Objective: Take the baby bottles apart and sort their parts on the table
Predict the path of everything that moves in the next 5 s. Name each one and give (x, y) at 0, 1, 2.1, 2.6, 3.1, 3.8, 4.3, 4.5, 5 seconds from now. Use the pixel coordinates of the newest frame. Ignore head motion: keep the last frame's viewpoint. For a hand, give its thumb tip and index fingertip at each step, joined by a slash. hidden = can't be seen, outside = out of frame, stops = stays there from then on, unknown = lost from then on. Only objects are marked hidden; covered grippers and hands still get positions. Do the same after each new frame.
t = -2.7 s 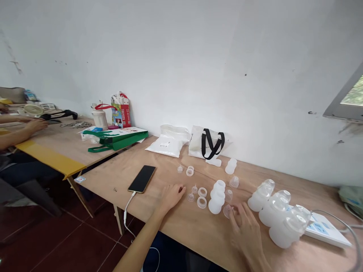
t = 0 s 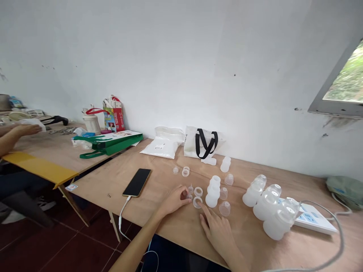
clear silicone nipple: (188, 196) (198, 207) (208, 205) (207, 209) (208, 213) (207, 209) (207, 212) stops
translucent screw ring: (197, 202) (200, 213) (209, 205) (207, 208) (209, 212) (207, 208) (207, 211) stops
left hand: (191, 200)/(188, 198) (197, 220)/(197, 218) (211, 212)/(207, 205) (206, 213)/(201, 216) (204, 219)/(200, 220) (205, 211)/(199, 215) (204, 215)/(201, 219) (204, 210)/(202, 215) (205, 208)/(200, 217)
right hand: (203, 216)/(198, 204) (206, 212)/(201, 209) (212, 209)/(207, 201) (209, 210)/(207, 210) (211, 214)/(209, 215) (209, 208)/(205, 206) (207, 210)/(208, 216) (207, 209)/(205, 212) (209, 208)/(205, 212)

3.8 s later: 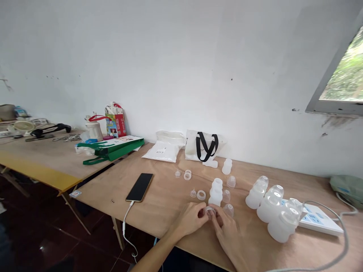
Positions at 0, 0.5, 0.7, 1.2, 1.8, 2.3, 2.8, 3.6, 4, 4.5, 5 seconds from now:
clear silicone nipple: (210, 212) (210, 215) (210, 213) (209, 215) (210, 215) (210, 214) (211, 213) (201, 206) (200, 206) (203, 217) (217, 212)
translucent screw ring: (210, 211) (210, 214) (210, 211) (209, 214) (210, 213) (210, 212) (211, 211) (201, 207) (200, 206) (203, 216) (214, 212)
left hand: (208, 214)/(203, 218) (208, 218)/(204, 223) (207, 213)/(206, 219) (208, 211)/(204, 220) (208, 212)/(205, 219) (208, 214)/(205, 220) (209, 216)/(205, 219) (203, 211)/(205, 207) (201, 213)/(203, 204) (205, 228)/(204, 213) (211, 228)/(210, 199)
right hand: (212, 211)/(208, 209) (211, 213)/(211, 219) (210, 211)/(209, 215) (212, 211)/(209, 215) (211, 211)/(209, 216) (211, 214)/(207, 214) (213, 214)/(208, 213) (209, 217)/(201, 205) (208, 220)/(200, 217) (207, 216)/(202, 210) (221, 209)/(219, 214)

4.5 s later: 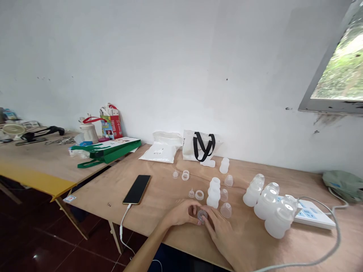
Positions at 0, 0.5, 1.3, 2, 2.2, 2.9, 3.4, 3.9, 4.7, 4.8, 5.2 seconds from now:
clear silicone nipple: (202, 217) (215, 212) (221, 213) (218, 206) (216, 212) (216, 212) (217, 213) stops
translucent screw ring: (202, 216) (212, 212) (219, 212) (215, 206) (210, 211) (213, 211) (213, 213) (217, 211) (214, 209) (214, 211) (215, 212)
frosted baby bottle body: (213, 199) (213, 199) (204, 205) (202, 208) (196, 210) (199, 210) (199, 211) (203, 211) (199, 208) (198, 212) (199, 212)
left hand: (204, 228)/(203, 213) (209, 228)/(208, 199) (211, 214)/(209, 198) (211, 218)/(207, 202) (203, 223)/(203, 207) (207, 225)/(206, 205) (205, 220)/(203, 212) (212, 226)/(209, 203) (207, 213)/(206, 201) (204, 203)/(205, 206) (204, 202)/(201, 207)
right hand: (205, 216)/(200, 210) (219, 209)/(217, 214) (227, 208)/(225, 210) (215, 210)/(214, 199) (208, 216)/(207, 205) (212, 210)/(210, 212) (212, 219)/(209, 211) (215, 205)/(212, 214) (212, 212)/(209, 204) (212, 216)/(210, 210) (211, 216)/(209, 207)

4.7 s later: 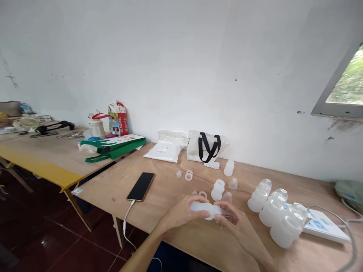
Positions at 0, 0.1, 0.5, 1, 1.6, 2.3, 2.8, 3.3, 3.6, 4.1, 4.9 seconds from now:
clear silicone nipple: (222, 212) (223, 214) (224, 215) (223, 214) (225, 213) (227, 209) (223, 198) (220, 195) (219, 197) (225, 210) (227, 206)
translucent screw ring: (218, 212) (218, 214) (219, 215) (219, 213) (220, 212) (221, 208) (217, 200) (215, 197) (213, 197) (220, 209) (220, 205)
frosted baby bottle body: (203, 209) (202, 213) (203, 213) (203, 212) (205, 208) (206, 206) (206, 202) (202, 201) (200, 199) (205, 208) (204, 204)
clear dome bottle cap: (231, 213) (231, 213) (231, 213) (231, 213) (231, 213) (231, 213) (231, 213) (229, 214) (237, 198) (226, 210) (227, 206)
left hand: (211, 215)/(210, 203) (208, 205)/(208, 207) (208, 203)/(205, 208) (208, 204)/(205, 205) (215, 217)/(210, 202) (216, 218)/(213, 198) (211, 207)/(212, 193) (207, 201)/(204, 195) (206, 203)/(202, 195) (212, 218)/(208, 204) (213, 213)/(205, 202)
right hand: (216, 215)/(213, 206) (216, 219)/(214, 212) (215, 218)/(213, 209) (215, 219)/(214, 206) (221, 207)/(216, 211) (219, 213)/(216, 199) (225, 204)/(224, 190) (232, 213)/(229, 209) (244, 202)/(241, 195) (228, 216)/(226, 208) (229, 211)/(229, 207)

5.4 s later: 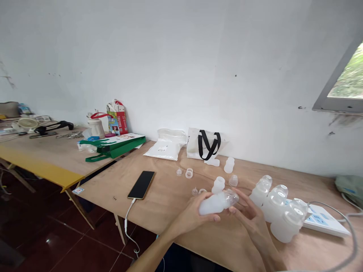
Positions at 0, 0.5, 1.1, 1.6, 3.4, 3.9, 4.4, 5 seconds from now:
translucent screw ring: (225, 200) (214, 202) (220, 197) (222, 198) (317, 229) stops
frosted baby bottle body: (212, 206) (211, 211) (217, 206) (219, 207) (308, 239) stops
clear dome bottle cap: (231, 198) (215, 197) (221, 193) (223, 194) (321, 225) stops
left hand: (222, 222)/(217, 200) (219, 226)/(217, 204) (217, 226)/(214, 203) (217, 226)/(214, 204) (217, 226)/(215, 208) (208, 212)/(213, 209) stops
right hand: (230, 208)/(228, 191) (214, 212)/(213, 194) (217, 206)/(222, 190) (220, 203)/(225, 187) unknown

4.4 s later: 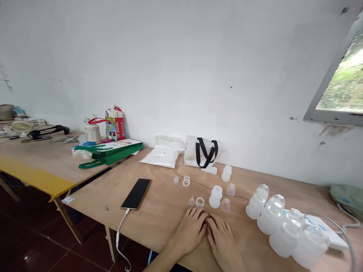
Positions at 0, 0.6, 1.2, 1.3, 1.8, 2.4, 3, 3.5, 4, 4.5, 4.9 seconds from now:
translucent screw ring: (200, 202) (200, 202) (200, 202) (200, 202) (200, 202) (200, 202) (200, 202) (200, 202) (201, 202) (202, 215) (202, 214)
left hand: (206, 226)/(210, 219) (205, 225)/(210, 218) (205, 225)/(210, 218) (206, 225)/(210, 218) (206, 225)/(210, 219) (206, 225)/(210, 218) (204, 224)/(209, 223) (202, 217)/(204, 218) (198, 217)/(203, 201) (203, 219)/(203, 218) (193, 216)/(202, 210)
right hand: (212, 230)/(204, 222) (211, 229)/(204, 221) (212, 227)/(203, 220) (212, 228)/(204, 220) (211, 229)/(204, 221) (212, 230)/(203, 220) (221, 236)/(213, 237) (226, 242)/(224, 244) (218, 240)/(211, 247) (217, 232)/(208, 231) (211, 230)/(202, 215)

